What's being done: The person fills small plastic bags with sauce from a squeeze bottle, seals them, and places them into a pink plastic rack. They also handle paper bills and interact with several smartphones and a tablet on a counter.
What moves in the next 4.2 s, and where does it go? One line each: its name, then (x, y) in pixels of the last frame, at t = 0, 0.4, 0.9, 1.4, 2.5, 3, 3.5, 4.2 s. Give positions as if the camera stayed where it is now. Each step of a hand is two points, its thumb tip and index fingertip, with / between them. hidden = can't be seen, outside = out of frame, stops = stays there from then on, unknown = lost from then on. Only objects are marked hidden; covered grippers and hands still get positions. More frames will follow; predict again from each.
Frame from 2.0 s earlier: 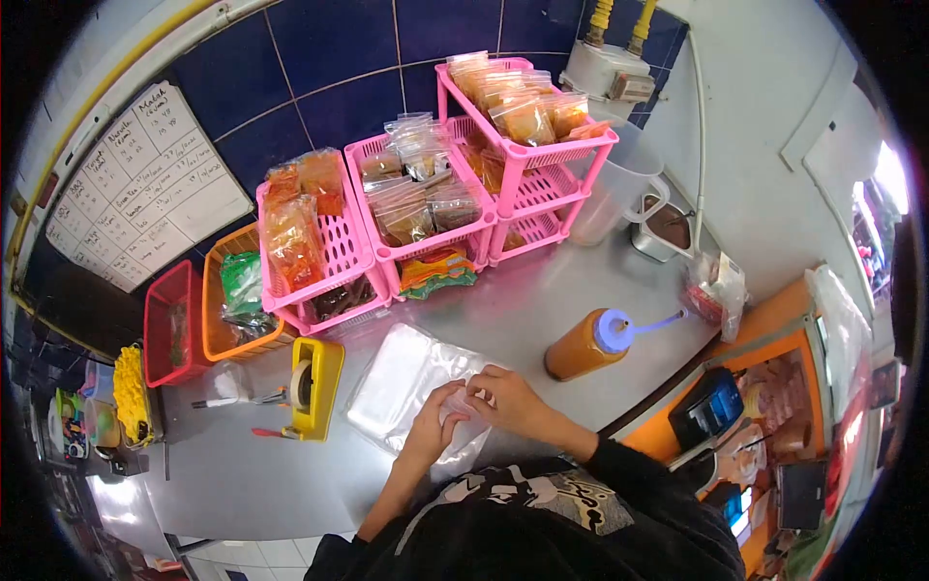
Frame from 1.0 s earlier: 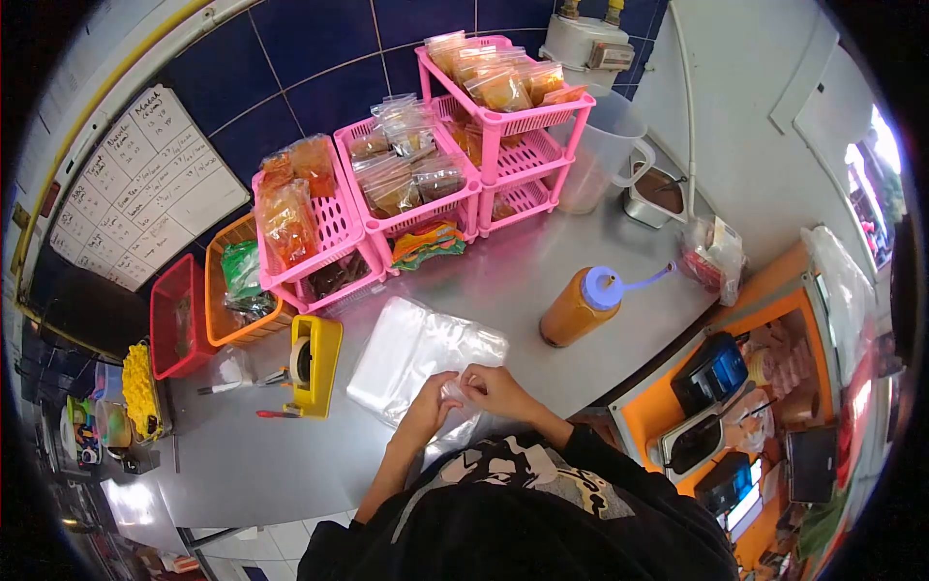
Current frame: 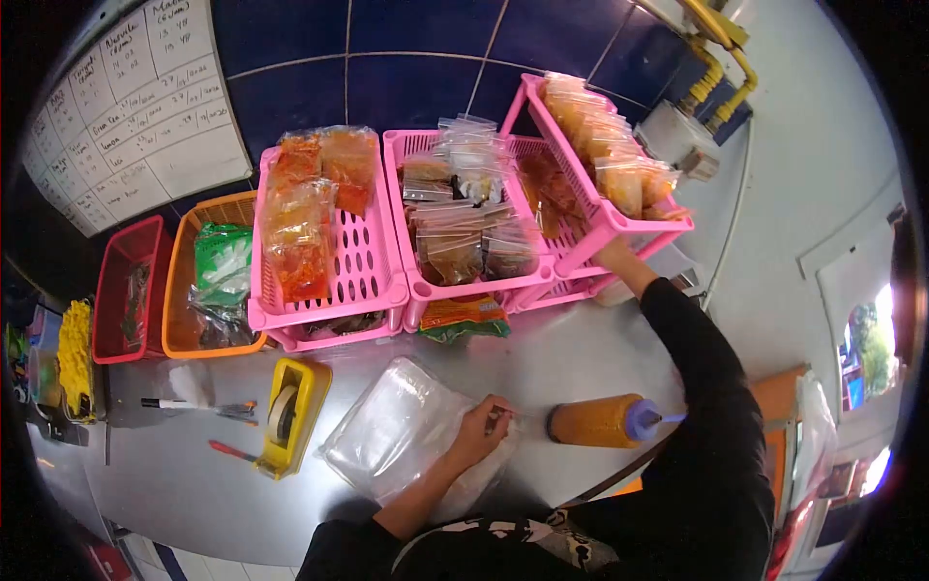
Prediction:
small clear zip bag: (511, 426) (516, 422) (519, 423) (520, 424) (515, 422) (529, 434) (587, 506) (579, 554)
bunch of orange sauce packets: (549, 196) (532, 196) (556, 205) (585, 217) (580, 228) (579, 218) (606, 240) (606, 240)
left hand: (507, 415)/(506, 409) (511, 418)/(507, 410) (512, 419)/(509, 412) (512, 419)/(508, 412) (508, 415)/(507, 410) (516, 421)/(518, 405) (573, 501)/(579, 474) (569, 549)/(588, 539)
right hand: (582, 241)/(578, 227) (528, 183)/(527, 175) (581, 208)/(582, 200) (602, 220)/(601, 213) (599, 238)/(600, 229) (597, 238)/(591, 223) (597, 505)/(600, 494) (580, 546)/(576, 541)

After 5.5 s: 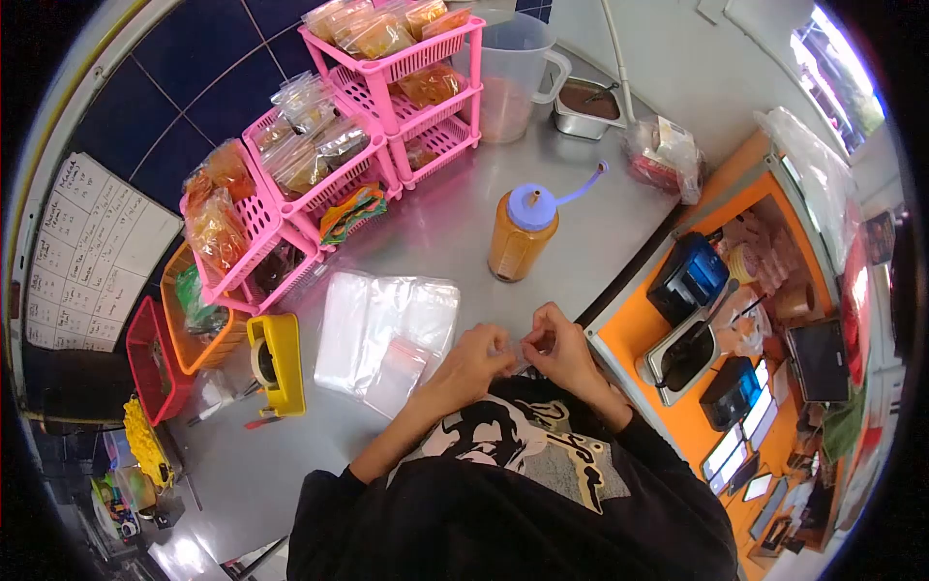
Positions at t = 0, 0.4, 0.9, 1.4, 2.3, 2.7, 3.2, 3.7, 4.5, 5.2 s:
sauce squeeze bottle with purple cap: (521, 234) (521, 234) (521, 234) (550, 202) (465, 135) (441, 110) (444, 94) (443, 82) (505, 226) (494, 230)
small clear zip bag: (515, 357) (519, 345) (463, 307) (429, 306) (411, 313) (427, 306) (441, 283) (432, 278) (424, 289) (454, 300)
left hand: (497, 367)/(510, 362) (509, 354)/(519, 331) (479, 325)/(458, 281) (442, 324)/(430, 286) (436, 308)/(381, 250) (437, 278)/(372, 216) (448, 264)/(373, 198) (437, 255)/(363, 197) (411, 283)/(359, 246) (426, 298)/(395, 265)
right hand: (524, 347)/(538, 330) (530, 358)/(522, 347) (520, 256)/(561, 218) (523, 210)/(561, 177) (449, 189)/(402, 209) (425, 122)/(409, 138) (419, 72)/(418, 81) (443, 71)/(416, 72) (484, 257)/(514, 204) (475, 283)/(472, 280)

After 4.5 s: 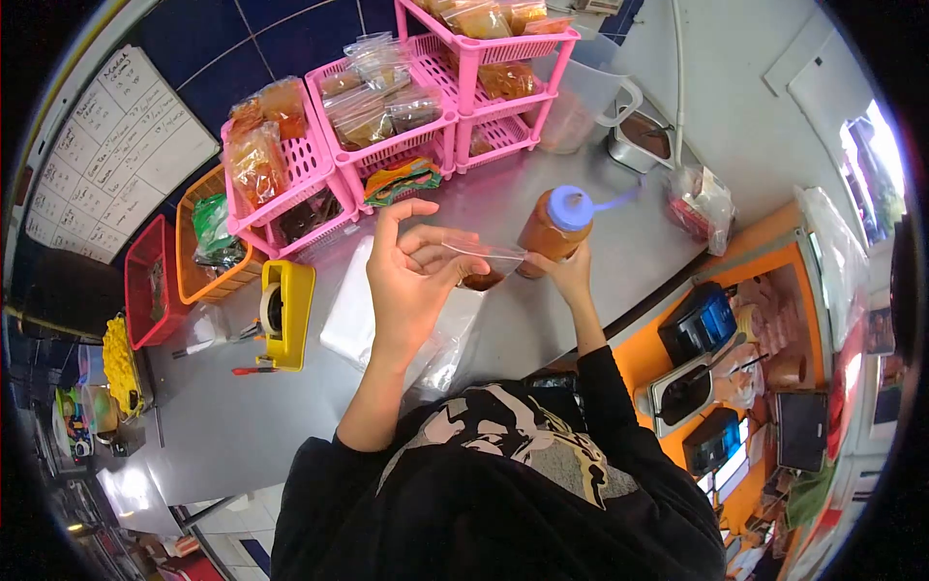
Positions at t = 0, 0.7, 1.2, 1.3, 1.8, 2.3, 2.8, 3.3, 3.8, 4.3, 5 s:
small clear zip bag: (483, 267) (502, 287) (498, 299) (493, 303) (455, 241) (439, 241) stops
small clear zip bag: hidden hidden hidden hidden hidden (426, 332) (423, 330) (451, 311) (459, 340) (462, 337) (475, 314)
left hand: (482, 257)/(436, 208) (486, 276)/(460, 238) (485, 284)/(441, 261) (482, 288)/(441, 267) (435, 233)/(420, 212) (430, 358)/(407, 333) (428, 358)/(407, 338) (454, 333)/(441, 317) (454, 332)/(455, 328) (459, 337)/(453, 331) (481, 330)/(480, 286)
right hand: (528, 255)/(565, 212) (529, 275)/(526, 271) (503, 291)/(505, 282) (497, 295)/(499, 285) (481, 237)/(468, 228) (434, 319)/(430, 312) (430, 329)/(432, 317) (459, 301)/(470, 297) (461, 341)/(468, 335) (467, 327)/(472, 320) (481, 328)/(481, 320)

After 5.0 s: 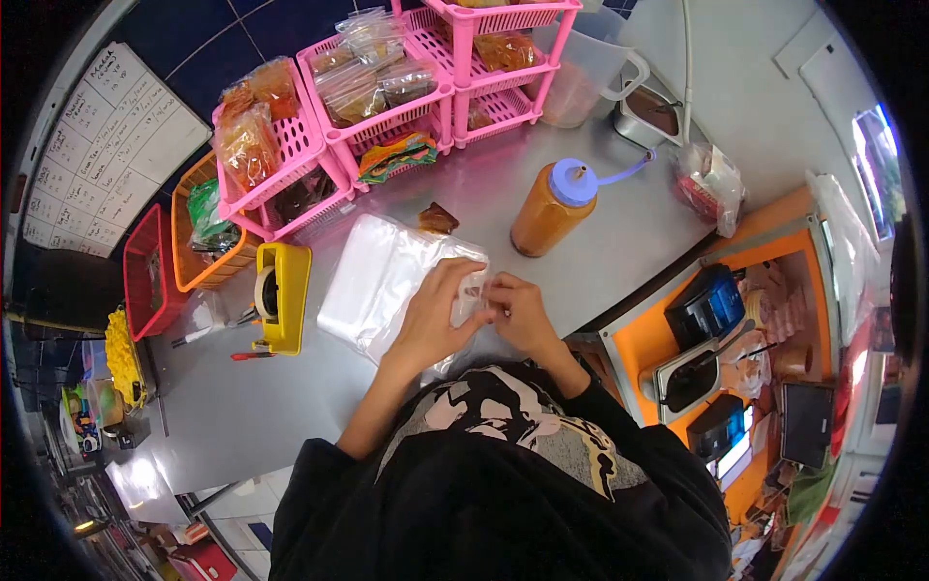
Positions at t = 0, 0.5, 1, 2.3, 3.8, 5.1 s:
sauce squeeze bottle with purple cap: (552, 209) (552, 209) (556, 189) (548, 17) outside (546, 191)
small clear zip bag: (473, 295) (471, 284) (441, 280) (468, 231) (543, 166) (500, 158)
left hand: (479, 311)/(477, 266) (481, 308)/(477, 261) (470, 290)/(437, 237) (494, 187)/(386, 51) (551, 121)/outside (508, 143)/(435, 75)
right hand: (480, 309)/(480, 300) (531, 264)/(558, 244) (544, 185)/(572, 161) outside outside (561, 188)/(611, 162)

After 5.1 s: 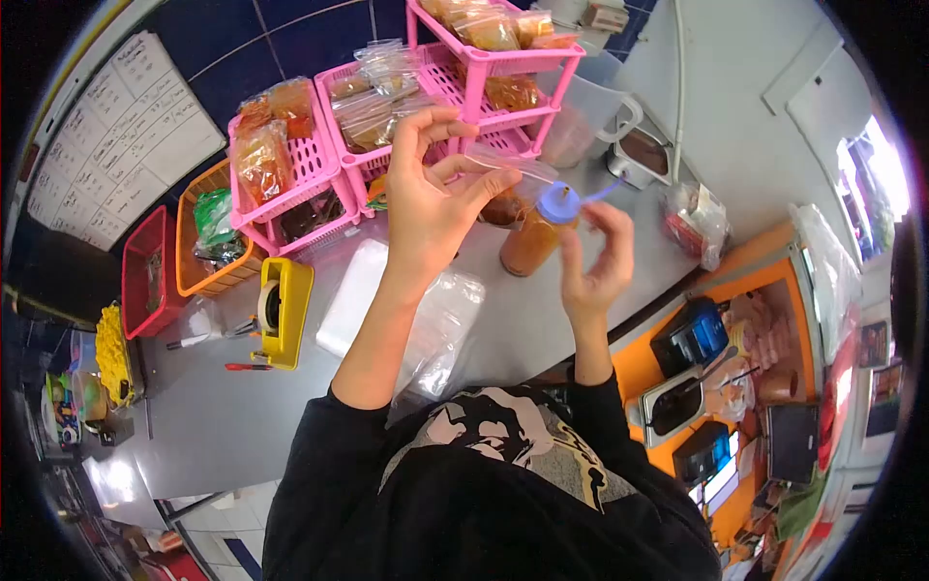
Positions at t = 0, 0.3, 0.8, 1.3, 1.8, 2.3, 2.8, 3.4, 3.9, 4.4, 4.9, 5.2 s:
small clear zip bag: hidden hidden (445, 251) (445, 251) (445, 251) (410, 247) outside outside outside hidden hidden hidden
small clear zip bag: (511, 192) (530, 200) (529, 201) (510, 220) (445, 196) (415, 248) outside outside outside hidden hidden hidden
left hand: (519, 179)/(460, 115) (519, 186)/(479, 135) (501, 178)/(462, 145) (504, 193)/(457, 151) (425, 204)/(411, 162) (410, 246)/(392, 233) (424, 315)/(416, 287) (501, 16)/(495, 1) (500, 17)/(501, 11) (527, 20)/(527, 18) (544, 12)/(559, 2) (766, 253)/(758, 221)
right hand: (559, 221)/(604, 199) (555, 188)/(552, 173) (557, 180)/(550, 175) (523, 196)/(525, 192) (462, 192)/(458, 187) (427, 247)/(429, 242) outside outside outside (518, 9)/(508, 9) (537, 4)/(522, 5) outside

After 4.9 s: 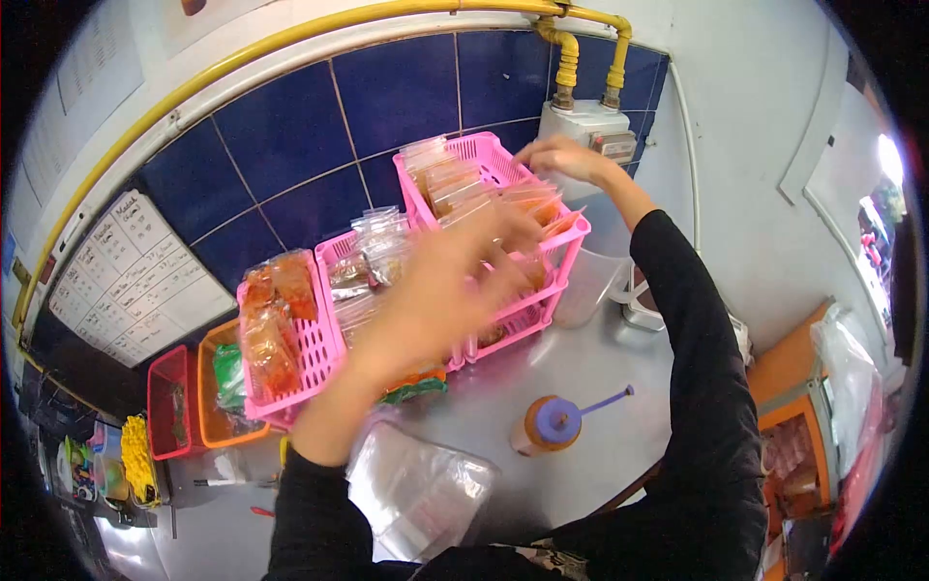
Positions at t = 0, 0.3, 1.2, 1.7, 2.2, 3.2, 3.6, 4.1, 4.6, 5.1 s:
small clear zip bag: hidden hidden (444, 507) (464, 494) (478, 531) (479, 525) (485, 521) (487, 517) (488, 510) (498, 526)
left hand: (524, 266)/(544, 240) (734, 528)/(733, 505) (454, 530)/(422, 503) (452, 530)/(425, 506) (475, 527)/(472, 522) (472, 519)/(473, 519) (482, 517)/(478, 517) (482, 518)/(482, 515) (475, 509)/(467, 493) (487, 541)/(502, 505)
right hand: (532, 167)/(517, 167) (646, 133)/(646, 127) (456, 491)/(453, 481) (481, 483)/(485, 475) (475, 531)/(485, 520) (484, 521)/(486, 515) (486, 516)/(491, 511) (493, 507)/(496, 503) (502, 504)/(496, 504) (493, 528)/(494, 510)

